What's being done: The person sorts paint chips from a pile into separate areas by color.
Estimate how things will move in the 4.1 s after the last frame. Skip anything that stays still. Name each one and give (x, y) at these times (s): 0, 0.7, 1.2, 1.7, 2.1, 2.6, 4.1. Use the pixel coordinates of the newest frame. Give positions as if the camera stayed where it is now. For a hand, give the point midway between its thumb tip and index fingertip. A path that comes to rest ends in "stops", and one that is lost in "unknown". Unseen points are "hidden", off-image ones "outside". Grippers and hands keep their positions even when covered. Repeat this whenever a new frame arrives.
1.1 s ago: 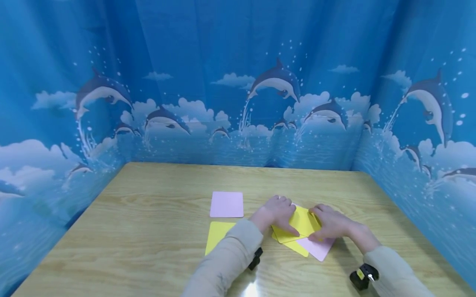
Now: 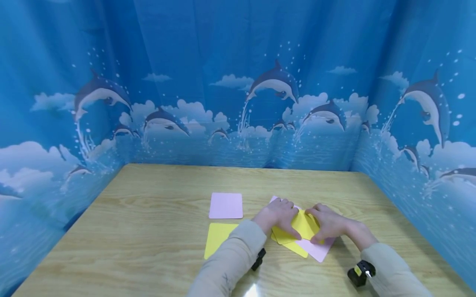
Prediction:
yellow square paint chip: (300, 225) (300, 224) (300, 220) (294, 218) (282, 219) (264, 220) (225, 238)
left hand: (298, 226) (298, 224) (296, 221) (287, 221) (274, 222) (256, 224) (217, 245)
right hand: (307, 227) (305, 225) (305, 221) (297, 222) (286, 223) (270, 224) (231, 243)

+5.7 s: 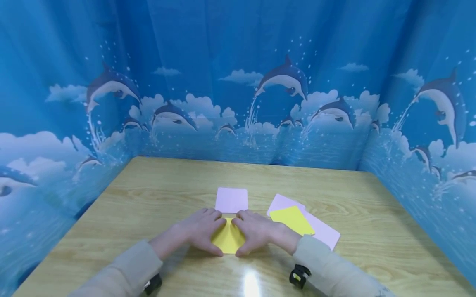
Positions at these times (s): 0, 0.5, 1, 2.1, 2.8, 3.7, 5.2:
left hand: (222, 239) (226, 234) (238, 227) (275, 227) (284, 233) (283, 232) (282, 225)
right hand: (234, 239) (236, 233) (255, 224) (288, 220) (291, 224) (296, 228) (293, 224)

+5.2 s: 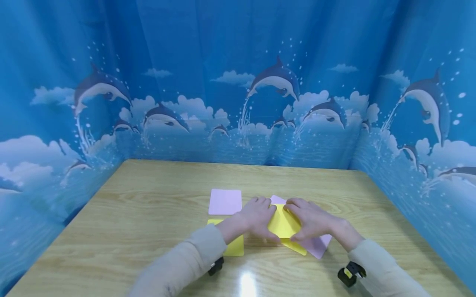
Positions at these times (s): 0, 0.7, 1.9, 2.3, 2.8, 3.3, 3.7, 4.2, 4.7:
yellow square paint chip: (283, 221) (260, 223) (226, 232) (221, 236) (220, 234) (222, 233) (234, 233) stops
left hand: (276, 225) (251, 229) (217, 241) (214, 243) (214, 241) (214, 241) (218, 233) (235, 219) (252, 211)
right hand: (287, 224) (266, 227) (233, 239) (228, 241) (227, 241) (228, 242) (232, 230) (261, 214) (278, 209)

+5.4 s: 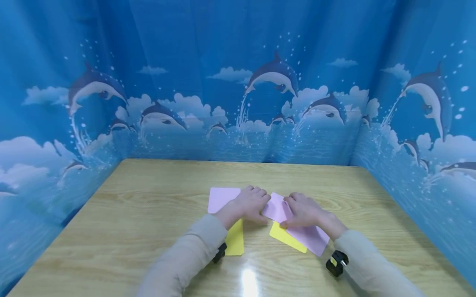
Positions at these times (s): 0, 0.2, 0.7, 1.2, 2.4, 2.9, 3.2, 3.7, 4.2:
left hand: (268, 211) (273, 212) (277, 216) (275, 215) (274, 217) (274, 216) (274, 216) (274, 214) (265, 211)

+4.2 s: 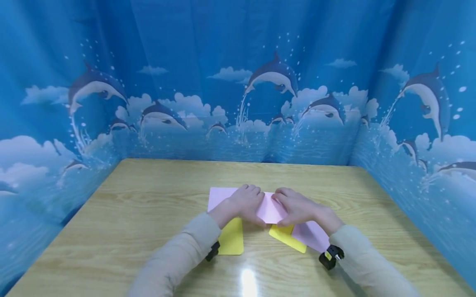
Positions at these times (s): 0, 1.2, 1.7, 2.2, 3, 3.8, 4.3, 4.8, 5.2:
pink square paint chip: (270, 208) (234, 201) (226, 197) (221, 200) stops
left hand: (264, 211) (228, 203) (220, 198) (217, 201) (217, 202) (227, 202) (242, 212) (263, 219) (277, 223)
right hand: (274, 210) (244, 202) (236, 200) (231, 201) (231, 203) (253, 196) (275, 202) (294, 212) (309, 226)

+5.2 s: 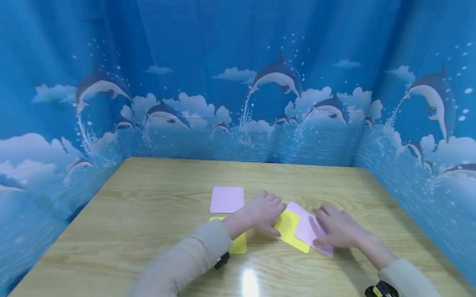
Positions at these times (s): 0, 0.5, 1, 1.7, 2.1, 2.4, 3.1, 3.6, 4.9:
pink square paint chip: (310, 229) (311, 230) (314, 233) (314, 233) (314, 233) (313, 233) (311, 228) (305, 223) (264, 206)
left hand: (280, 223) (295, 231) (306, 236) (308, 237) (306, 236) (306, 235) (306, 228) (298, 225) (254, 210)
right hand: (313, 226) (318, 237) (319, 238) (321, 239) (321, 239) (321, 238) (316, 233) (312, 229) (271, 211)

